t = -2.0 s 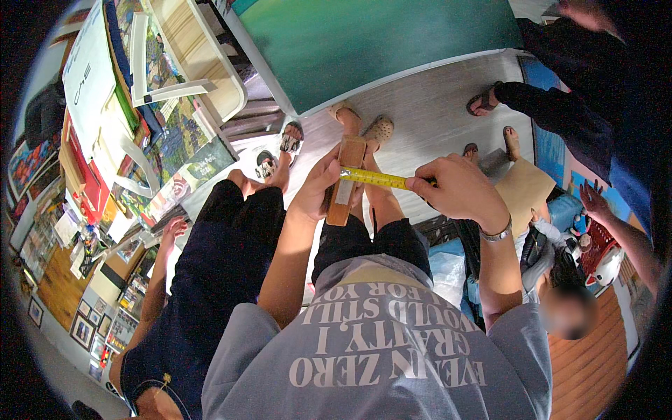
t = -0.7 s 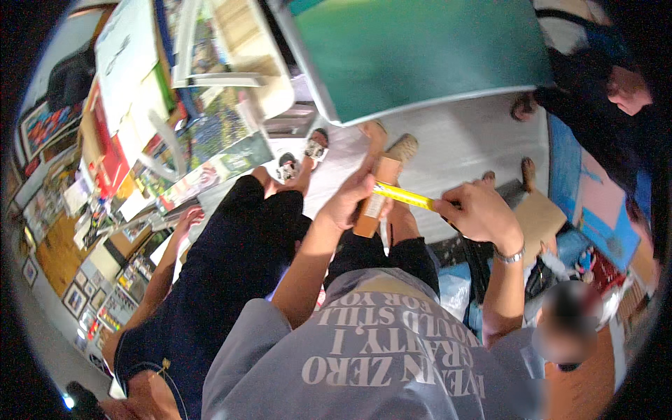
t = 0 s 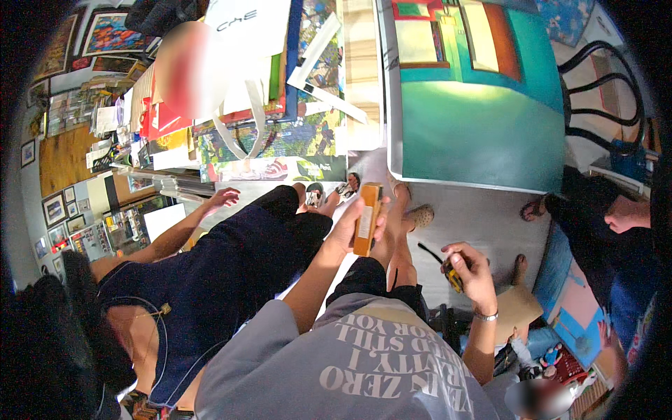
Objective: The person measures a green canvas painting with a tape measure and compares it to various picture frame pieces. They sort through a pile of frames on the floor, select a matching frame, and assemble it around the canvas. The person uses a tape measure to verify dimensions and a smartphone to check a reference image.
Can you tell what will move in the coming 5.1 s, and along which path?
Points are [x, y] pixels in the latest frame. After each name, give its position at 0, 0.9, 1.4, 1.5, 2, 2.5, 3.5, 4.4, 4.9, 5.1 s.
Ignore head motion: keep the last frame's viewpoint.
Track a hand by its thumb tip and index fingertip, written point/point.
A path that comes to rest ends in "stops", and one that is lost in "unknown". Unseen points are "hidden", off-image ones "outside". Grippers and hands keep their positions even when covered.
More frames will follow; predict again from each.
short brown wooden frame sample: [366, 219] [226, 237] [205, 261] [209, 266] [227, 290] [215, 312] hidden hidden hidden hidden
yellow and black tape measure: [454, 273] [270, 370] [175, 352] hidden hidden hidden hidden [362, 250] [355, 253] [359, 256]
left hand: [357, 198]/[388, 200] [212, 242]/[216, 227] [203, 263]/[204, 256] [207, 267]/[209, 261] [219, 289]/[220, 285] [219, 300]/[222, 299] [245, 278]/[243, 283] [222, 281]/[223, 293] [208, 293]/[215, 307] [207, 292]/[212, 304]
right hand: [451, 256]/[447, 258] [257, 383]/[218, 324] [186, 365]/[145, 330] [176, 349]/[141, 318] [152, 330]/[134, 312] [160, 331]/[144, 315] [245, 302]/[240, 276] [331, 254]/[333, 232] [326, 253]/[328, 232] [329, 256]/[334, 235]

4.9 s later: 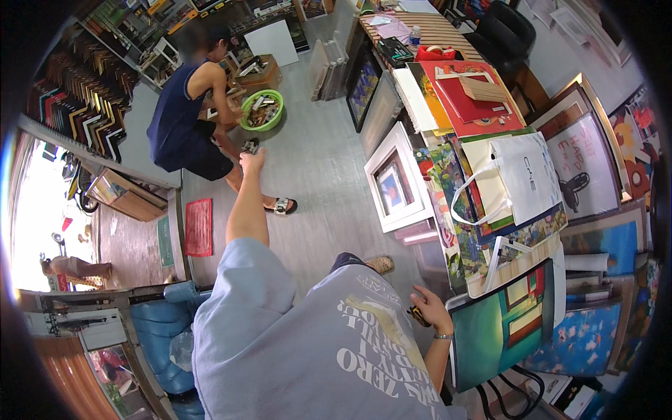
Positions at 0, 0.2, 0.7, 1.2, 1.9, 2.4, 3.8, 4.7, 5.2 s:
yellow and black tape measure: [419, 315] [417, 317] [415, 325] [404, 316] [402, 347] [403, 358] [423, 336] [417, 350] [414, 358]
light yellow wooden L-shaped frame corner: hidden hidden [291, 162] [365, 238] [439, 315] [411, 323] [430, 301] [400, 324] [405, 340]
left hand: [264, 148]/[241, 155] [264, 146]/[244, 151] [294, 144]/[276, 128] [360, 234]/[365, 223] [450, 310]/[448, 312] [416, 321]/[414, 319] [433, 302]/[432, 299] [404, 327]/[408, 325] [413, 344]/[413, 343]
right hand: [412, 297]/[416, 288] [410, 300]/[414, 291] [407, 307]/[412, 299] [405, 304]/[405, 299] [415, 348]/[420, 333] [420, 356]/[415, 351] [439, 333]/[432, 329] [409, 351]/[420, 348] [410, 357]/[425, 351]

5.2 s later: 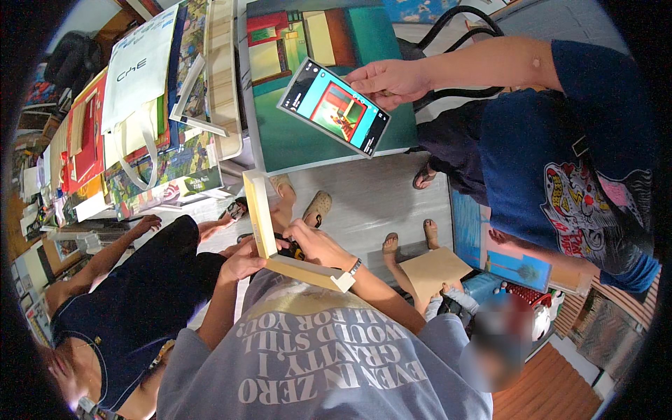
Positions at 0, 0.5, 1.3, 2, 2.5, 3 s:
yellow and black tape measure: [298, 250] [320, 236] [327, 239] [308, 229] hidden hidden
light yellow wooden L-shaped frame corner: [271, 259] [246, 254] [217, 224] [216, 229] [166, 245] [166, 214]
white L-shaped frame corner: [177, 117] [177, 117] [177, 117] [177, 117] [177, 117] [184, 103]
left hand: [265, 262]/[280, 246] [236, 258]/[252, 237] [216, 226]/[212, 206] [215, 230]/[208, 218] [159, 245]/[162, 230] [159, 212]/[164, 200]
right hand: [297, 255]/[290, 235] [307, 240]/[309, 228] [314, 230]/[317, 235] [292, 225]/[298, 227] [234, 159]/[243, 136] [238, 128]/[244, 126]

